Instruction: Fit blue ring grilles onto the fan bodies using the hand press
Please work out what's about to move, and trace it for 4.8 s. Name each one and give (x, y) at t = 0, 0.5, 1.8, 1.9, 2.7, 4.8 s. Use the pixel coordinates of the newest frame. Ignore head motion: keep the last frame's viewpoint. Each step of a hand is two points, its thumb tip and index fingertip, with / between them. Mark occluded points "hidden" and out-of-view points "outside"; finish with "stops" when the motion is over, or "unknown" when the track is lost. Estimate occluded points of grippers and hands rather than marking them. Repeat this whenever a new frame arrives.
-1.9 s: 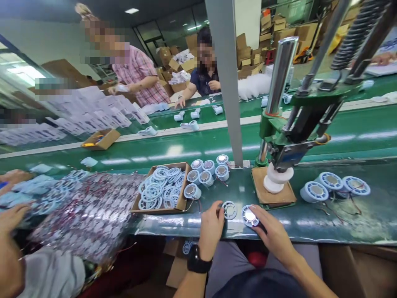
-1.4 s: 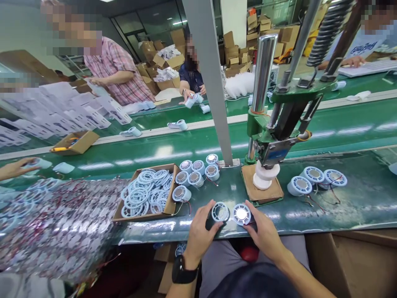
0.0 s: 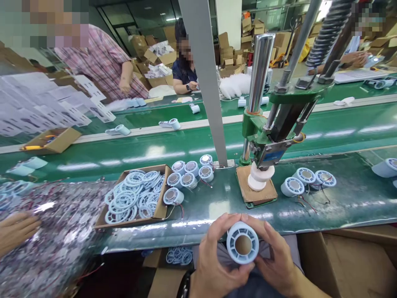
light blue fan body: (243, 244) (245, 246) (238, 242) (239, 242) (242, 240) (259, 179)
left hand: (246, 255)/(227, 217) (254, 255)/(241, 227) (214, 225)/(233, 229) (210, 227)/(233, 228) (251, 273)/(237, 221) (219, 181)/(222, 170)
right hand: (252, 243)/(266, 225) (252, 246)/(265, 220) (250, 238)/(245, 228) (250, 238)/(247, 226) (255, 246)/(278, 226) (333, 130)/(372, 86)

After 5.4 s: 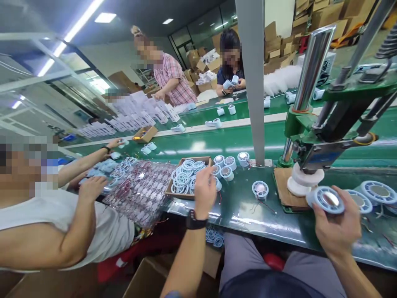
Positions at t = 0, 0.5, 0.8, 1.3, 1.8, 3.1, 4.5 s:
light blue fan body: (326, 201) (372, 213) (383, 218) stops
light blue fan body: (260, 190) (260, 190) (260, 189) (276, 218) (272, 220) (270, 219) (278, 243)
blue ring grille: (329, 199) (375, 211) (387, 216) stops
blue ring grille: hidden (190, 179) (241, 211) (247, 211) (273, 217) (271, 216) (285, 242)
left hand: (214, 177)/(218, 170) (192, 178)/(193, 178) (231, 199)/(236, 197) (248, 215)/(244, 199) (268, 226)/(274, 204) (273, 226)/(271, 204) (288, 262)/(267, 215)
right hand: (311, 202)/(336, 189) (353, 219)/(348, 200) (262, 200)/(254, 188) (275, 224)/(270, 210) (277, 231)/(279, 200) (276, 229)/(273, 200) (286, 249)/(321, 228)

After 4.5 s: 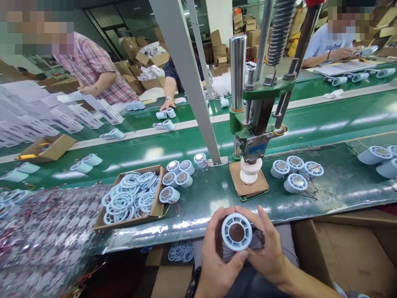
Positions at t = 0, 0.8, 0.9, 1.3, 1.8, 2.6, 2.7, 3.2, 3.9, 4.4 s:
light blue fan body: (236, 233) (237, 176) (241, 172) (249, 173) (247, 174) (259, 172) (264, 174) (283, 186) stops
light blue fan body: (200, 160) (200, 160) (200, 160) (200, 160) (202, 161) (222, 192) (222, 192) (222, 192) (233, 213) (230, 213)
blue ring grille: (236, 232) (240, 176) (244, 173) hidden hidden (259, 171) (264, 173) (284, 184) stops
blue ring grille: hidden hidden hidden hidden hidden hidden hidden (160, 199) (212, 208) (231, 212)
press lever with red knob: (302, 46) (302, 46) (299, 53) (313, 74) (332, 101) (301, 49) stops
left hand: (243, 247)/(222, 211) (246, 184)/(239, 167) (250, 180)/(244, 164) (241, 172)/(234, 156) (207, 165)/(212, 159) (168, 183)/(176, 176) (155, 185)/(160, 180) (160, 201)/(166, 197) (214, 215)/(208, 197) (228, 221)/(224, 197)
right hand: (240, 236)/(261, 208) outside outside unknown

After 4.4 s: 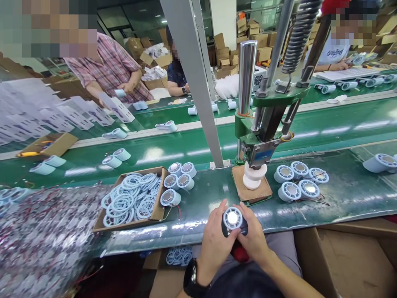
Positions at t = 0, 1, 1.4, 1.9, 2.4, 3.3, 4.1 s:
light blue fan body: (233, 219) (235, 228) (240, 246) (239, 246) (239, 244) (236, 241) (239, 244)
blue ring grille: (233, 218) (234, 226) (239, 244) (239, 244) (238, 241) stops
left hand: (230, 227)/(226, 202) (238, 233)/(229, 210) (248, 255)/(223, 218) (251, 257)/(215, 212) (249, 255)/(219, 210) (233, 249)/(227, 221) (244, 260)/(226, 215)
right hand: (240, 226)/(238, 203) (243, 229)/(241, 206) (246, 245)/(257, 219) (242, 251)/(260, 215) (245, 259)/(261, 213) (239, 254)/(237, 225) (244, 252)/(248, 223)

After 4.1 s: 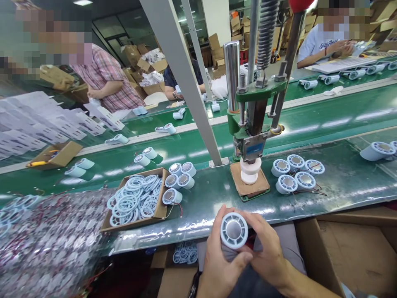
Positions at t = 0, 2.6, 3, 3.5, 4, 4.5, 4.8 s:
light blue fan body: (234, 232) (251, 170) (252, 172) (270, 178) (290, 185) stops
light blue fan body: hidden (166, 147) (199, 164) (202, 174) (206, 184) (205, 195) (237, 214)
blue ring grille: (234, 230) hidden hidden hidden (291, 182) stops
blue ring grille: hidden hidden hidden hidden (150, 178) (171, 198) (215, 212)
left hand: (241, 249)/(224, 209) (173, 142)/(169, 136) (194, 167)/(202, 154) (207, 183)/(208, 166) (154, 180)/(152, 173) (172, 204)/(174, 202) (218, 220)/(215, 204)
right hand: (240, 240)/(242, 213) (245, 170)/(260, 156) (245, 172)/(259, 158) unknown

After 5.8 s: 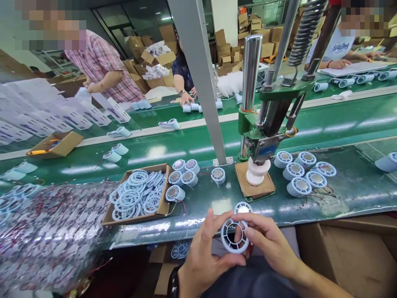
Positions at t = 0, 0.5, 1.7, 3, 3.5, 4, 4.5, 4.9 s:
blue ring grille: (235, 235) (235, 238) (238, 238) (237, 241) (191, 254) hidden hidden hidden
blue ring grille: hidden hidden hidden hidden hidden hidden (125, 188) (214, 213)
left hand: (244, 269)/(210, 211) (245, 272)/(210, 216) (237, 256)/(228, 226) (230, 249)/(232, 247) (193, 244)/(193, 249) (114, 238)/(122, 234) (124, 184)/(125, 185) (211, 209)/(218, 203)
right hand: (243, 228)/(227, 220) (246, 227)/(231, 217) (246, 229)/(233, 220) (241, 230)/(227, 221) (254, 222)/(247, 213) (231, 214)/(226, 207) (240, 217)/(236, 205) (240, 220)/(236, 205)

